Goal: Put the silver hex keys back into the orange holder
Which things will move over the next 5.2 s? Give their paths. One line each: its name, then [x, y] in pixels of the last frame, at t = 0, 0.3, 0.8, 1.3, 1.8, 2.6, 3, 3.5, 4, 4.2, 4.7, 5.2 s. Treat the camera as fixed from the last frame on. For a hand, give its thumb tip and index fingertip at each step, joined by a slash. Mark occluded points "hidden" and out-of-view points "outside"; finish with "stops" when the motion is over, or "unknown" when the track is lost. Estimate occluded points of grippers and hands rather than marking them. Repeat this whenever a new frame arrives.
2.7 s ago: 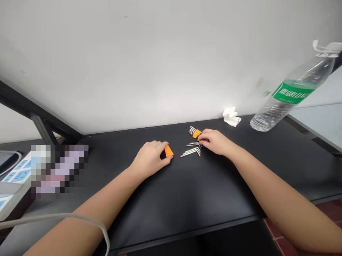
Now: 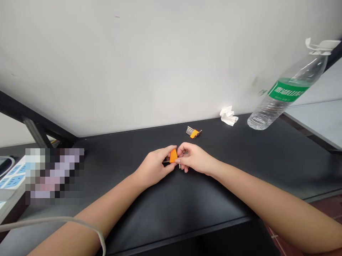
silver hex key: hidden [186, 155] [183, 155] [179, 155] [170, 163] hidden hidden hidden hidden hidden hidden hidden
silver hex key: hidden hidden hidden hidden hidden [189, 156] [179, 154] [178, 154] [177, 158] [173, 161] hidden hidden
right hand: [176, 159]/[180, 157] [195, 153]/[194, 156] [195, 156]/[191, 157] [191, 155]/[183, 157] [181, 161]/[178, 160] [198, 156]/[199, 158] [190, 154]/[188, 158] [190, 153]/[186, 159] [185, 158]/[179, 163] [179, 163]/[178, 159] [180, 168]/[183, 162] [197, 153]/[198, 156]

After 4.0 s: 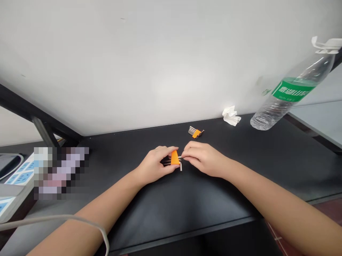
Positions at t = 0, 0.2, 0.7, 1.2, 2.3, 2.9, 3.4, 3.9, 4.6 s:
silver hex key: hidden hidden hidden [192, 151] [180, 160] hidden hidden hidden hidden
small silver hex key: hidden hidden hidden hidden hidden [191, 147] [191, 147] [186, 157] [181, 155]
right hand: [187, 158]/[182, 162] [181, 162]/[180, 159] [182, 167]/[186, 162] [199, 152]/[200, 156] [186, 162]/[182, 163] [199, 149]/[199, 151] [199, 147]/[198, 150] [196, 159]/[196, 161] [191, 155]/[188, 161]

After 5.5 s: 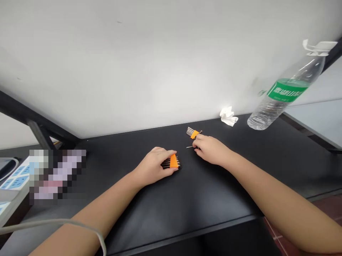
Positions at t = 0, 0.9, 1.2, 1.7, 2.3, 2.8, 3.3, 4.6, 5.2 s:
small silver hex key: [190, 147] [180, 157] [181, 156] hidden hidden hidden hidden hidden hidden
thin silver hex key: hidden hidden hidden [194, 145] [193, 149] [180, 155] stops
left hand: [176, 167]/[177, 153] [176, 167]/[177, 154] [176, 168]/[178, 154] [177, 170]/[177, 163] [176, 169]/[179, 154] stops
right hand: [197, 149]/[197, 150] [188, 158]/[188, 161] [189, 157]/[188, 160] [184, 163]/[175, 164] [200, 152]/[200, 154] [188, 157]/[188, 161] stops

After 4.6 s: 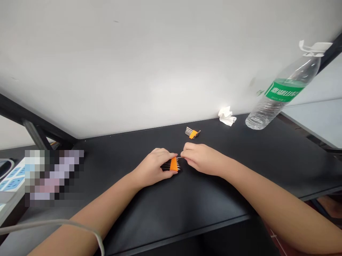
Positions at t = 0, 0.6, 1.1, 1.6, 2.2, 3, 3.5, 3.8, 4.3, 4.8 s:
orange hex key holder: [174, 164] [173, 163] [173, 166] [170, 169] [174, 170] [163, 156] [155, 148] [151, 144] stops
orange hex key holder: [193, 134] [193, 134] [193, 134] [193, 134] [193, 134] [192, 135] [181, 144] [172, 154] [175, 156] [171, 156]
bunch of large silver hex keys: hidden hidden hidden hidden hidden hidden hidden [177, 152] [168, 161] [178, 151]
left hand: [175, 170]/[178, 156] [175, 170]/[177, 155] [175, 174]/[178, 158] [175, 174]/[179, 153] [178, 177]/[183, 156] [166, 161]/[168, 146] [166, 156]/[167, 142] [174, 162]/[172, 144] [175, 165]/[176, 148] [174, 163]/[170, 159]
right hand: [188, 158]/[186, 163] [188, 158]/[186, 162] [187, 159]/[185, 165] [186, 158]/[181, 164] [181, 164]/[179, 169] [196, 135]/[195, 130] [185, 148]/[185, 150] [177, 151]/[179, 153] [175, 155]/[181, 164] [180, 146]/[188, 154]

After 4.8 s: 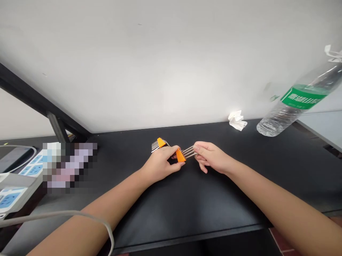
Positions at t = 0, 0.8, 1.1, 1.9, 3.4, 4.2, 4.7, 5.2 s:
orange hex key holder: [180, 156] [177, 154] [177, 154] [177, 155] [178, 155] [178, 155] [184, 159] [186, 162]
bunch of large silver hex keys: [189, 151] [203, 147] [207, 148] [208, 149] [207, 151] [198, 149] hidden hidden
left hand: [183, 163]/[180, 159] [178, 160]/[176, 157] [178, 160]/[177, 156] [178, 161]/[177, 156] [179, 161]/[178, 155] [180, 161]/[179, 153] [184, 163]/[187, 148] [186, 163]/[190, 150]
right hand: [191, 147]/[198, 155] [203, 139]/[210, 147] [206, 139]/[208, 142] [217, 146]/[215, 148] [208, 146]/[199, 147] [208, 149]/[203, 148] [186, 158]/[182, 156] [184, 159]/[190, 163]

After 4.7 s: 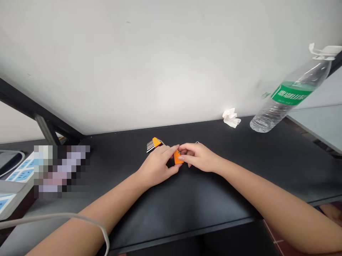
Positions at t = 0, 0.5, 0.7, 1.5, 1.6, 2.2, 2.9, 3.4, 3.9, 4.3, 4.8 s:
orange hex key holder: [178, 158] [180, 160] [182, 159] [175, 156] [175, 156] [175, 156] [175, 156] [173, 155] [174, 155] [177, 158] [170, 153]
bunch of small silver hex keys: [181, 151] [186, 148] [187, 147] [194, 142] [194, 142] [188, 149] stops
large silver hex key: hidden hidden hidden hidden hidden hidden hidden [191, 157] [184, 157] [180, 164] [175, 159]
left hand: [179, 162]/[181, 147] [180, 162]/[185, 149] [181, 163]/[184, 150] [176, 161]/[174, 154] [176, 161]/[174, 154] [176, 162]/[174, 154] [176, 162]/[174, 153] [175, 161]/[174, 150] [174, 161]/[174, 153] [177, 162]/[174, 159] [170, 159]/[174, 146]
right hand: [180, 157]/[177, 155] [178, 158]/[184, 162] [181, 156]/[184, 161] [195, 137]/[203, 143] [196, 136]/[204, 142] [200, 135]/[201, 138] [200, 152]/[195, 149] [201, 156]/[202, 159] [196, 156]/[190, 161] [179, 162]/[183, 159] [199, 159]/[199, 161]

